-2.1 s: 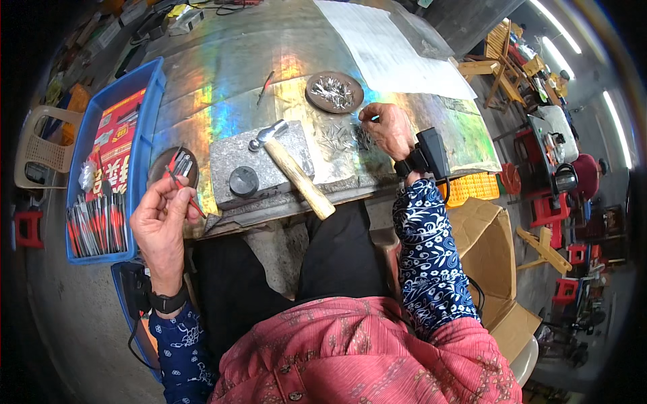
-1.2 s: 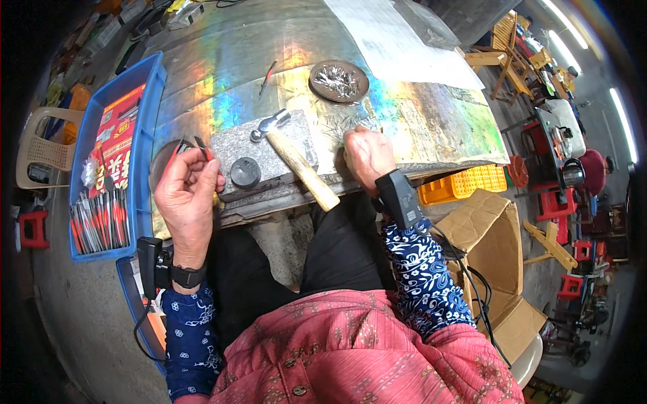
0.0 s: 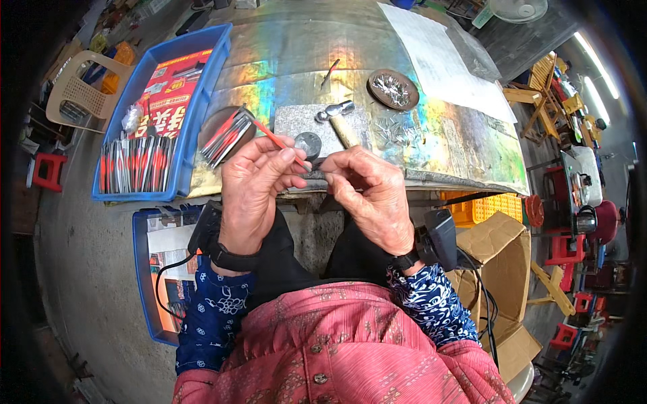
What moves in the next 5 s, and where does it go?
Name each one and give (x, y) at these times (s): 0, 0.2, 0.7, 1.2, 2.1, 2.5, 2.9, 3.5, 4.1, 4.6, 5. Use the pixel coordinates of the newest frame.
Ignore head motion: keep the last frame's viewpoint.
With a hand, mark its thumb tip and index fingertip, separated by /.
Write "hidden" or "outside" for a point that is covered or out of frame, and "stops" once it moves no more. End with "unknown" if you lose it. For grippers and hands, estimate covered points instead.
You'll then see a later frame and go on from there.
ball-peen hammer with wooden handle: (346, 135) (346, 135) (346, 135) (346, 135) (350, 141) (351, 140) (359, 137) (484, 71) (448, 62) (402, 107) (378, 133)
red and black tweezers: (278, 141) (281, 147) (281, 151) (275, 159) (281, 120) (284, 119) (306, 127) (313, 130) (313, 130) (312, 130) (237, 114)
left hand: (285, 148)/(290, 140) (287, 154)/(293, 144) (289, 160)/(293, 148) (285, 165)/(291, 157) (295, 131)/(295, 125) (295, 130)/(297, 126) (305, 140)/(303, 130) (308, 139)/(306, 128) (307, 140)/(307, 128) (309, 137)/(307, 124) (241, 131)/(237, 118)
right hand: (335, 177)/(328, 171) (329, 186)/(326, 173) (327, 185)/(329, 178) (318, 182)/(323, 180) (360, 177)/(366, 148) (360, 178)/(366, 148) (375, 163)/(380, 140) (495, 173)/(500, 121) (480, 152)/(476, 100) (423, 154)/(425, 126) (396, 162)/(400, 140)

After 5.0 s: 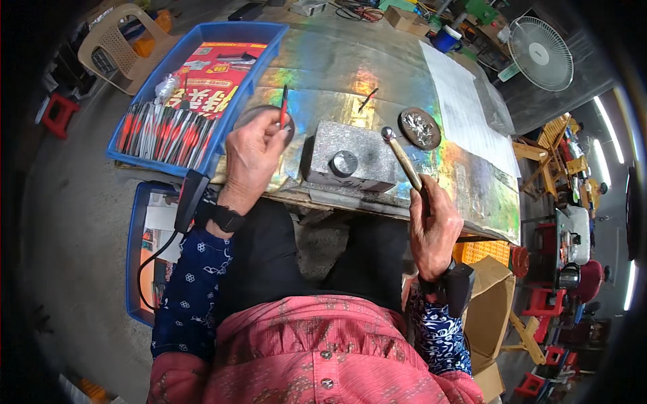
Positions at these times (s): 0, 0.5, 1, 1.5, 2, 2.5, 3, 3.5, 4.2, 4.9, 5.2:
ball-peen hammer with wooden handle: (406, 166) (383, 166) (380, 166) (380, 166) (387, 169) stops
red and black tweezers: hidden hidden hidden hidden hidden (176, 116) (309, 130) (321, 142) (327, 161) stops
left hand: (283, 132)/(282, 118) (253, 145)/(254, 143) (202, 126)/(207, 113) (211, 128)/(218, 113) (194, 139)/(193, 116) (182, 117)/(183, 113) (314, 132)/(316, 129) (321, 149)/(324, 143) (332, 164)/(338, 158) (334, 169)/(335, 159) (335, 171)/(333, 160)
right hand: (417, 194)/(424, 176) (397, 197)/(402, 172) (388, 198)/(399, 174) (390, 193)/(399, 178) (419, 182)/(421, 177) (407, 183)/(408, 182) (412, 179)/(416, 174) (413, 180)/(414, 174) (368, 204)/(370, 194) stops

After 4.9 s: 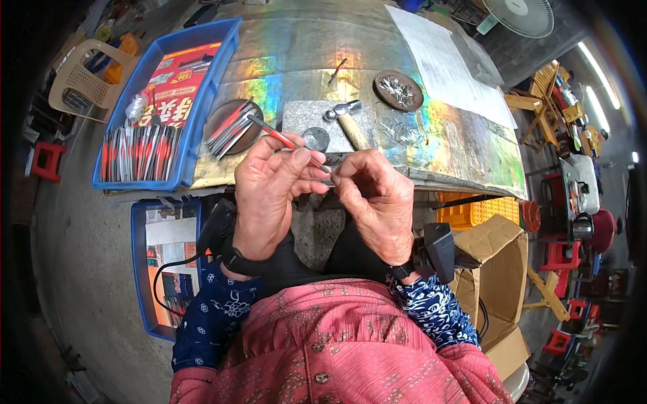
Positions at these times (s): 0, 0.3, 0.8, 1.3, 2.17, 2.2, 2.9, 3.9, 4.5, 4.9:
ball-peen hammer with wooden handle: (355, 135) (355, 135) (355, 135) (355, 135) (356, 138) (356, 138) (408, 105) (468, 86) (392, 128) (374, 137)
red and black tweezers: (289, 144) (291, 146) (290, 150) (282, 140) (290, 113) (290, 113) (318, 126) (322, 127) (291, 105) (230, 113)
left hand: (300, 149)/(301, 139) (303, 151)/(301, 141) (301, 154)/(304, 146) (294, 145)/(298, 138) (301, 122)/(302, 119) (301, 122)/(302, 119) (317, 132)/(312, 125) (320, 136)/(315, 123) (300, 115)/(303, 110) (241, 124)/(244, 115)
right hand: (342, 182)/(344, 173) (342, 179)/(343, 174) (338, 181)/(342, 176) (325, 169)/(331, 164) (369, 172)/(372, 138) (369, 172)/(372, 138) (416, 152)/(430, 121) (427, 144)/(436, 106) (405, 160)/(412, 139) (386, 164)/(388, 139)

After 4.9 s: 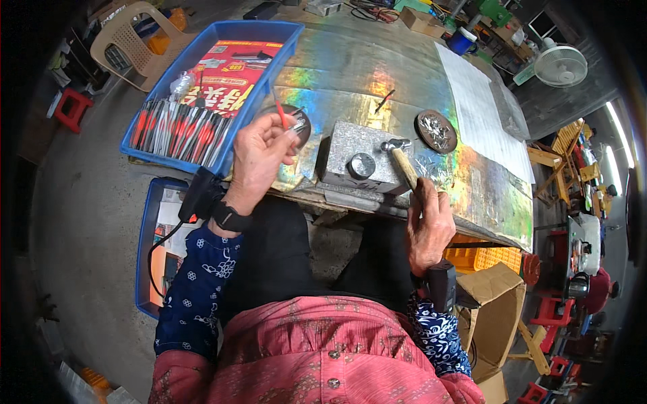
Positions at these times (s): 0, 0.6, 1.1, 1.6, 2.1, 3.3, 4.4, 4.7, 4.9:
ball-peen hammer with wooden handle: (408, 172) (396, 170) (393, 167) (394, 169) (403, 172) stops
red and black tweezers: hidden hidden hidden hidden hidden (339, 143) (339, 168) stops
left hand: (292, 130)/(296, 123) (268, 142)/(269, 141) (214, 126)/(216, 112) (225, 132)/(232, 113) (205, 136)/(202, 132) (344, 154)/(344, 144) (344, 174)/(354, 164) stops
right hand: (415, 199)/(423, 176) (397, 201)/(410, 176) (401, 201)/(412, 177) (400, 201)/(412, 177) (435, 192)/(438, 183) (425, 176)/(431, 174) (378, 210)/(378, 200) stops

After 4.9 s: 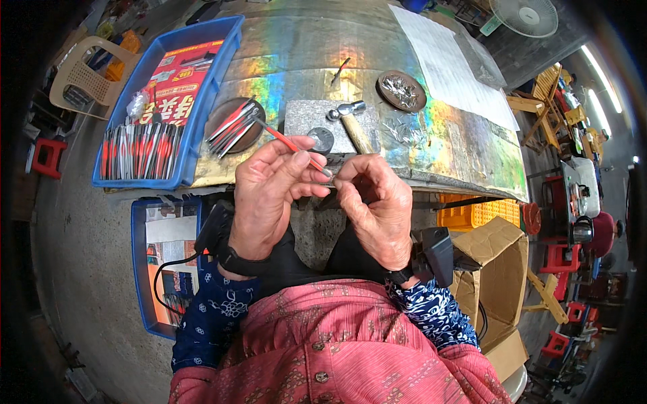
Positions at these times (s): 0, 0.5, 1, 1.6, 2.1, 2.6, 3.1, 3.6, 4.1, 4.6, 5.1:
ball-peen hammer with wooden handle: (358, 135) (358, 135) (358, 135) (359, 140) (359, 139) (359, 140) (396, 120) (383, 115) (389, 115) (379, 134) (359, 137)
red and black tweezers: (294, 147) (284, 151) (282, 146) (293, 112) (296, 114) (302, 117) (324, 128) (325, 127) (326, 128) (266, 104) (227, 124)
left hand: (299, 154)/(310, 141) (296, 156)/(301, 141) (294, 150)/(298, 144) (306, 124)/(304, 118) (307, 125)/(307, 119) (310, 127)/(308, 123) (320, 133)/(317, 122) (324, 135)/(319, 121) (324, 136)/(318, 123) (274, 122)/(273, 111) (226, 143)/(227, 133)
right hand: (342, 186)/(343, 179) (337, 181)/(343, 174) (324, 174)/(330, 172) (369, 181)/(380, 150) (369, 178)/(376, 147) (372, 179)/(379, 147) (421, 175)/(430, 146) (430, 169)/(426, 133) (429, 176)/(430, 144) (400, 165)/(407, 143) (377, 174)/(381, 141)

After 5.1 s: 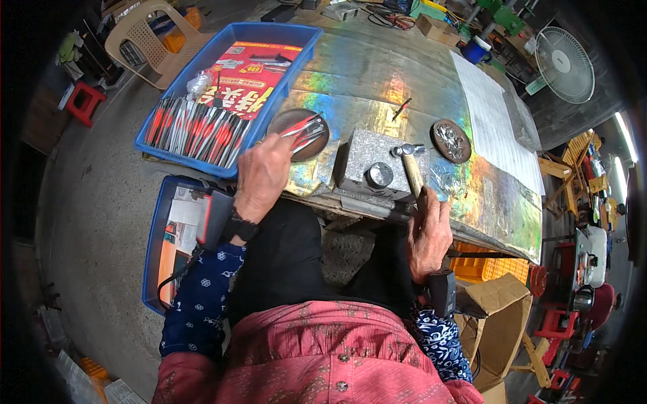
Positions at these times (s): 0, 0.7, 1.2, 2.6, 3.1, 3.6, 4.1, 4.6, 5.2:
red and black tweezers: (293, 131) (298, 129) (305, 135) (364, 180) (377, 206) (381, 214) (381, 218) (382, 220) (385, 222)
red and black tweezers: (401, 109) (401, 109) (401, 109) (389, 198) (378, 214) (379, 219) (381, 222) stops
left hand: (287, 150)/(290, 140) (297, 149)/(298, 146) (299, 144)/(304, 133) (369, 180)/(371, 171) (377, 201)/(380, 195) (380, 209)/(385, 201) (381, 213)/(385, 207) (383, 212)/(388, 208) (386, 213)/(389, 211)
right hand: (417, 214)/(429, 185) (438, 154)/(443, 147) (409, 119)/(413, 116) (388, 199)/(386, 190) (381, 221)/(387, 179) (380, 226)/(386, 185) stops

